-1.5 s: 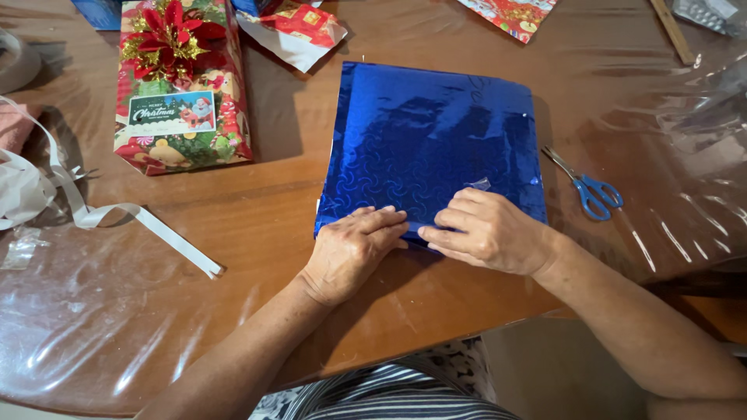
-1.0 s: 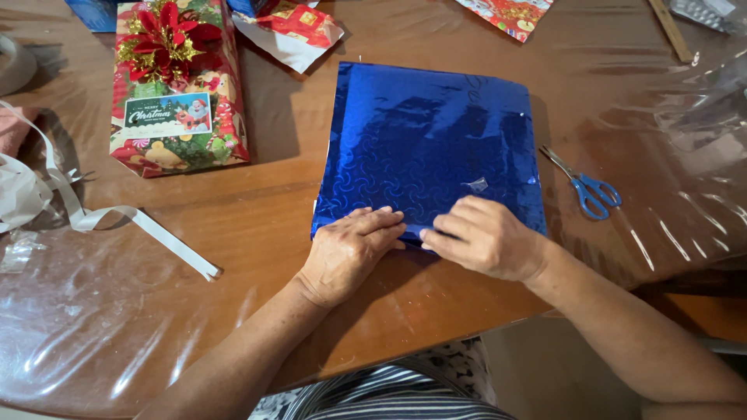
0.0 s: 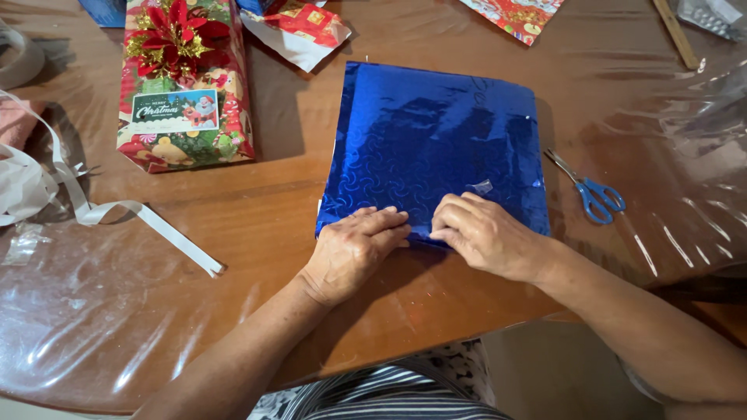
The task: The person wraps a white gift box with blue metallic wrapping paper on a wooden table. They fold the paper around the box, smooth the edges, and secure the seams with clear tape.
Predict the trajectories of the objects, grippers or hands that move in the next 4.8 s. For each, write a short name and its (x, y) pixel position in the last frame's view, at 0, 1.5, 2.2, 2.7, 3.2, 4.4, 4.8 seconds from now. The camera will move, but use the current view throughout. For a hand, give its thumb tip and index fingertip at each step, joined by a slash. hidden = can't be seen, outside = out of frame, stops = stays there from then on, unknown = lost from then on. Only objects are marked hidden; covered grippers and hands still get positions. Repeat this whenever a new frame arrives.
strip of clear tape: hidden hidden (429, 229) (446, 229) (448, 228) (440, 232) (450, 224)
left hand: (399, 246)/(406, 228) (410, 244)/(412, 237) (413, 244)/(413, 236) stops
right hand: (435, 238)/(440, 231) (436, 250)/(439, 237) (439, 225)/(444, 226) (451, 223)/(454, 223) (457, 222)/(458, 222) (435, 252)/(439, 246) (462, 231)/(464, 228)

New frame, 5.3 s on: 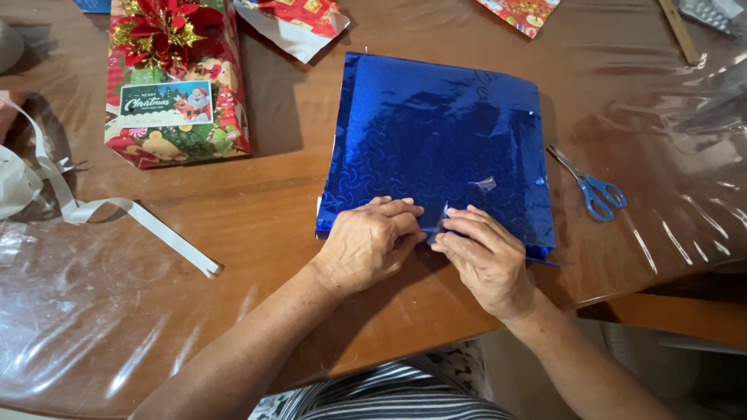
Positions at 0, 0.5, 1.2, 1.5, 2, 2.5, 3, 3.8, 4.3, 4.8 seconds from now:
small scrap of clear tape: (486, 184) (486, 184) (486, 184) (486, 184) (486, 184) (486, 184) (483, 187) (470, 230) (469, 230) (515, 214)
left hand: (418, 238)/(414, 228) (417, 237)/(414, 228) (418, 237)/(415, 229) (417, 237)/(414, 230) (417, 240)/(421, 221) (436, 249)/(441, 213) (448, 257)/(450, 208) (457, 227)/(459, 221) (456, 226)/(455, 228) (246, 230)/(245, 218)
right hand: (436, 245)/(442, 236) (435, 252)/(435, 248) (439, 239)/(443, 226) (438, 247)/(440, 220) (432, 264)/(452, 198) (494, 192)/(499, 176) (488, 186)/(494, 185) (476, 228)/(474, 225) (470, 235)/(474, 231) (522, 215)/(519, 211)

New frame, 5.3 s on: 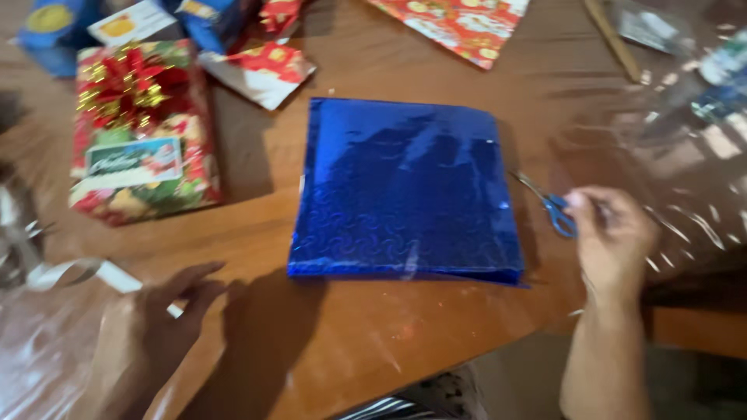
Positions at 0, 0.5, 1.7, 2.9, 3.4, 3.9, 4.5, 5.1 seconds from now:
small scrap of clear tape: (570, 199) (539, 201) hidden (215, 307) (236, 293) (250, 285) (255, 284) (259, 268)
left hand: (214, 289)/(212, 265) (215, 305)/(218, 288) (124, 350)/(124, 374) (194, 320)/(187, 301) (209, 312)/(200, 302) (233, 297)/(239, 289) (237, 301)/(230, 298) (246, 278)/(246, 278)
right hand: (574, 198)/(578, 193) (542, 207)/(542, 199) (446, 220)/(444, 210) (205, 316)/(202, 311) (237, 291)/(228, 279) (246, 297)/(248, 275) (254, 285)/(250, 266) (256, 271)/(255, 255)

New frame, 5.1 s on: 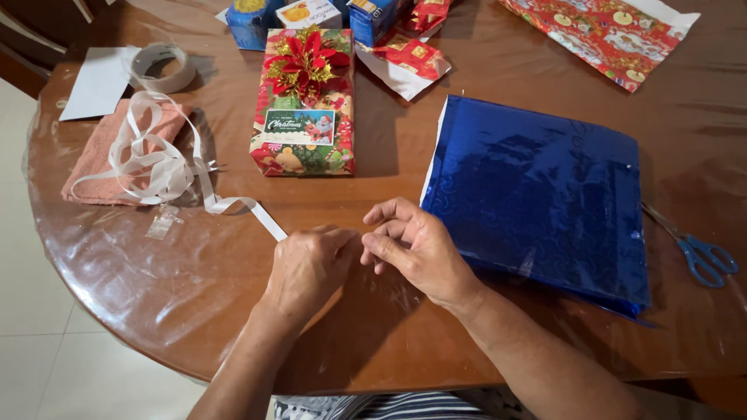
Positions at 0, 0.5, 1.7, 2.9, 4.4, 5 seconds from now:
small scrap of clear tape: (360, 240) (355, 232) (350, 215) stops
left hand: (353, 245)/(352, 245) (353, 233)/(347, 238) (501, 269)/(504, 205) (614, 318)/(619, 239) (614, 314)/(618, 242) (488, 289)/(520, 241)
right hand: (367, 239)/(367, 225) (366, 237)/(368, 221) (547, 286)/(555, 238) (665, 273)/(672, 247) (638, 231)/(647, 233) (580, 307)/(591, 283)

